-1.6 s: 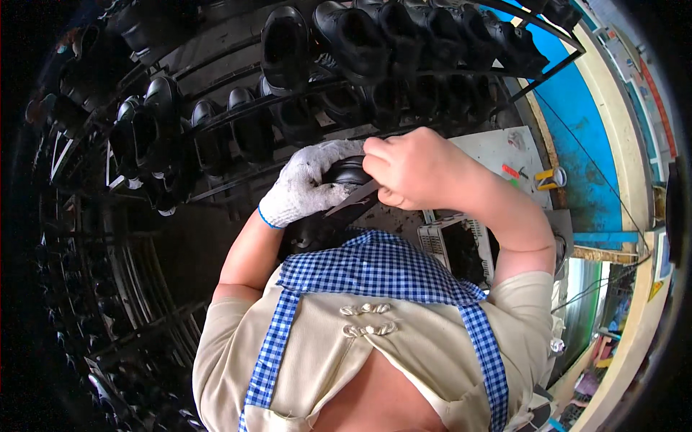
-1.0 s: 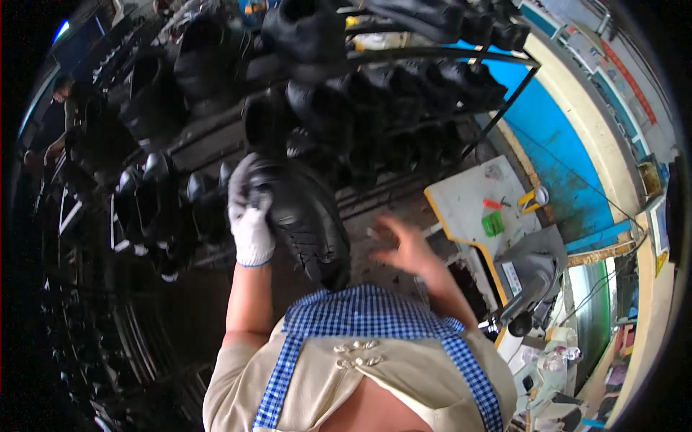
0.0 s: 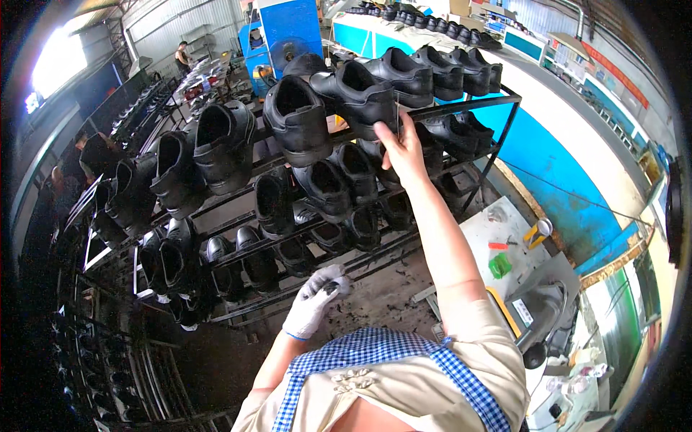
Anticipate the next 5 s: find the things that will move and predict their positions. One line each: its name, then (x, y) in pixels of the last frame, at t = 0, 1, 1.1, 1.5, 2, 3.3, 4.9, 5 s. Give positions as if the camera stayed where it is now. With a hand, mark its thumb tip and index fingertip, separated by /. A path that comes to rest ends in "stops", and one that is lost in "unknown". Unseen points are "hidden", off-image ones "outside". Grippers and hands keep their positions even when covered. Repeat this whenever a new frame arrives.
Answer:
black leather shoe: (402, 76) (495, 173) (469, 211) (361, 278) (325, 276) (345, 277) (323, 299) (323, 299)
yellow-handled trimming knife: (397, 117) (564, 237) (530, 251) (449, 275) (360, 290) (397, 268) (338, 270) (338, 271)
left hand: (334, 287)/(339, 271) (346, 286)/(350, 271) (345, 278)/(349, 261) (353, 275)/(356, 268) (342, 292)/(342, 277) (363, 304)/(362, 299) (327, 288)/(322, 255) (328, 288)/(323, 255)
right hand: (377, 127)/(392, 110) (512, 218)/(550, 189) (479, 249)/(519, 209) (377, 286)/(386, 252) (360, 274)/(359, 272) (390, 281)/(383, 269) (358, 275)/(338, 269) (359, 276)/(338, 270)

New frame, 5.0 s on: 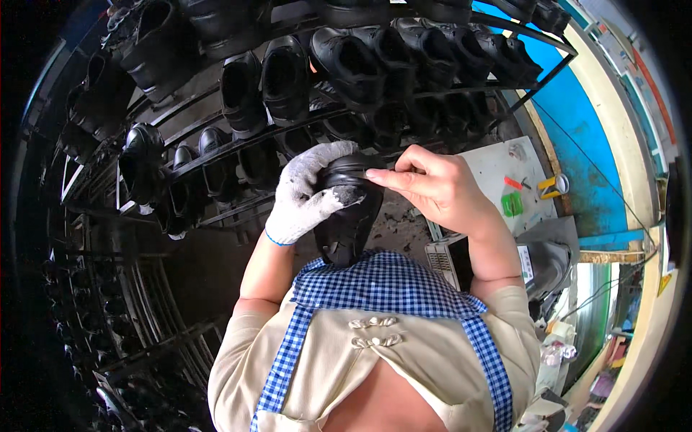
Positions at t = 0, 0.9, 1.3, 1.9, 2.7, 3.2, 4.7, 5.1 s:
black leather shoe: (346, 211) (349, 212) (348, 214) (344, 209) (325, 191) (402, 163) outside outside
black leather shoe: hidden hidden hidden hidden hidden hidden (581, 33) (526, 148)
yellow-handled trimming knife: (370, 174) (379, 172) (385, 173) (374, 150) (411, 235) (492, 186) hidden hidden
left hand: (353, 196)/(348, 151) (358, 196)/(350, 156) (354, 197)/(346, 155) (348, 193)/(341, 151) (237, 164)/(268, 141) (306, 145)/(323, 140) (346, 185)/(347, 176) (391, 183)/(390, 146)
right hand: (394, 185)/(372, 173) (402, 185)/(385, 174) (415, 183)/(397, 173) (401, 169)/(383, 154) (397, 237)/(399, 190) (476, 200)/(463, 181) (555, 52)/(581, 63) (490, 186)/(529, 152)

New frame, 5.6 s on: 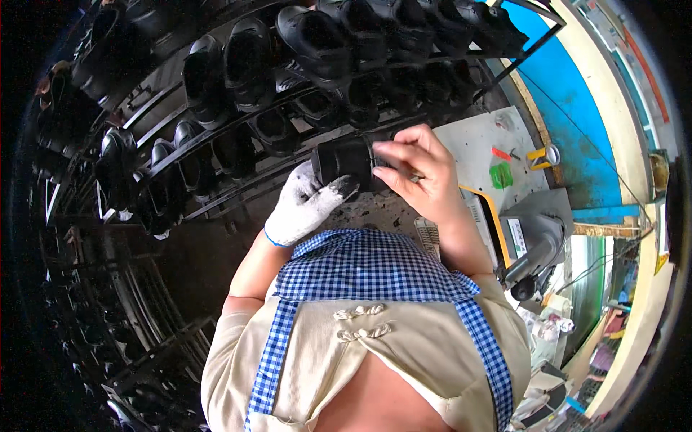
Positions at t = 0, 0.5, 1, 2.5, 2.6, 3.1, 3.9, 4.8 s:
black leather shoe: (346, 165) (313, 163) (335, 160) (317, 209) (319, 215) (326, 211) (391, 137) (584, 43)
yellow-handled trimming knife: (400, 168) (347, 180) (405, 132) (368, 205) (369, 213) (413, 158) (481, 174) (591, 139)
left hand: (352, 185)/(358, 163) (341, 193)/(341, 176) (343, 187)/(349, 170) (345, 206)/(344, 144) (352, 214)/(355, 153) (341, 205)/(343, 144) (290, 110)/(292, 93) (307, 160)/(317, 154)
right hand: (377, 176)/(381, 143) (367, 174)/(367, 162) (401, 146)/(401, 144) (384, 184)/(378, 177) (384, 193)/(389, 187) (387, 189)/(393, 179) (453, 192)/(453, 156) (563, 106)/(568, 97)

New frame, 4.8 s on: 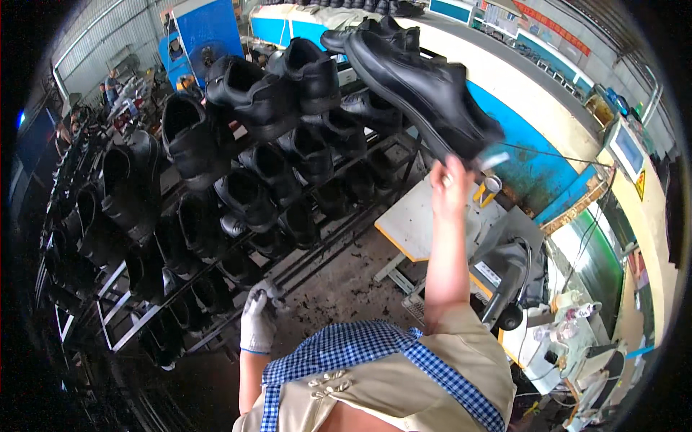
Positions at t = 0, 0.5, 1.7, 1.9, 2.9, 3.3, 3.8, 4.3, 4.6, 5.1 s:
black leather shoe: (425, 93) (350, 60) stops
black leather shoe: (373, 38) (373, 38) (438, 129) (369, 223) (291, 288) (282, 287) (271, 299) (273, 299) (284, 309) (283, 316)
yellow-handled trimming knife: (489, 163) hidden (511, 170) hidden hidden hidden hidden (354, 305) (302, 299) (289, 311)
left hand: (261, 292)/(269, 285) (264, 305)/(264, 294) (282, 295)/(285, 289) (297, 290)/(301, 281) (264, 291)/(244, 266) (259, 292)/(237, 263) (222, 295)/(227, 271) (209, 287)/(229, 264) (210, 283)/(230, 262) (219, 286)/(240, 269)
right hand: (447, 156)/(454, 141) (384, 67)/(382, 72) (454, 154)/(501, 137) (376, 235)/(406, 193) (359, 308)/(368, 266) (347, 306)/(353, 269) (352, 310)/(345, 281) (359, 309)/(335, 287) (307, 302)/(294, 294) (300, 308)/(295, 300)

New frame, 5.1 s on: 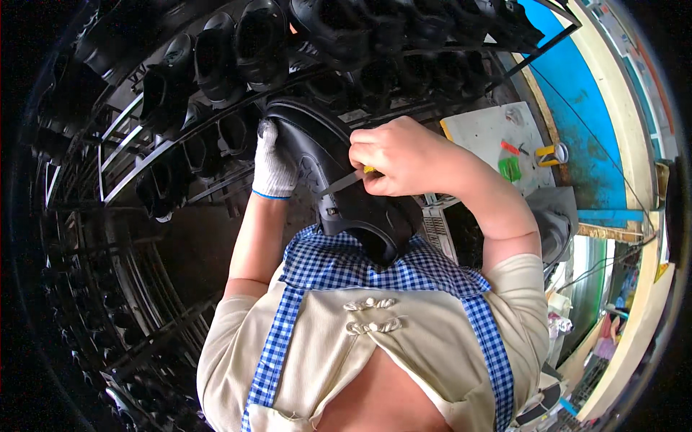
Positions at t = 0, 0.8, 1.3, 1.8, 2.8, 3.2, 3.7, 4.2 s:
black leather shoe: (341, 181) (349, 185) (347, 183) (342, 182) (428, 139) (629, 75) outside outside
yellow-handled trimming knife: (355, 177) (360, 180) (377, 164) (428, 164) (503, 168) (540, 78) outside outside
left hand: (261, 124)/(293, 110) (279, 119)/(303, 110) (268, 122)/(300, 108) (257, 128)/(292, 112) (321, 110)/(348, 115) (341, 141)/(355, 142) (323, 155)/(329, 151) (324, 167)/(325, 158)
right hand: (370, 177)/(370, 166) (378, 176)/(378, 171) (377, 174)/(379, 166) (423, 205)/(428, 200) (477, 179)/(475, 159) (599, 122)/(603, 119) outside/(549, 2) outside/(575, 1)

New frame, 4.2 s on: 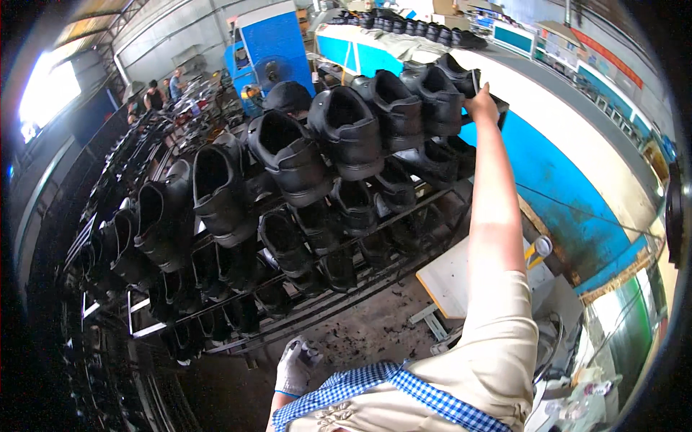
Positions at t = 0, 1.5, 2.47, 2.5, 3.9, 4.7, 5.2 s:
black leather shoe: (460, 78) (295, 351) (306, 336) (307, 338) (294, 349) (340, 352) (389, 319)
yellow-handled trimming knife: (475, 86) hidden (324, 342) (330, 342) hidden hidden (485, 315)
left hand: (298, 346)/(300, 339) (318, 347)/(323, 338) (317, 346)/(314, 342) (319, 345)/(318, 341) (282, 326)/(271, 301) (335, 310)/(339, 298) (378, 282)/(378, 279)
right hand: (455, 98)/(491, 84) (337, 340)/(335, 322) (332, 336)/(331, 332) (333, 336)/(333, 331) (404, 336)/(377, 333) (456, 342)/(447, 342) (477, 304)/(486, 311)

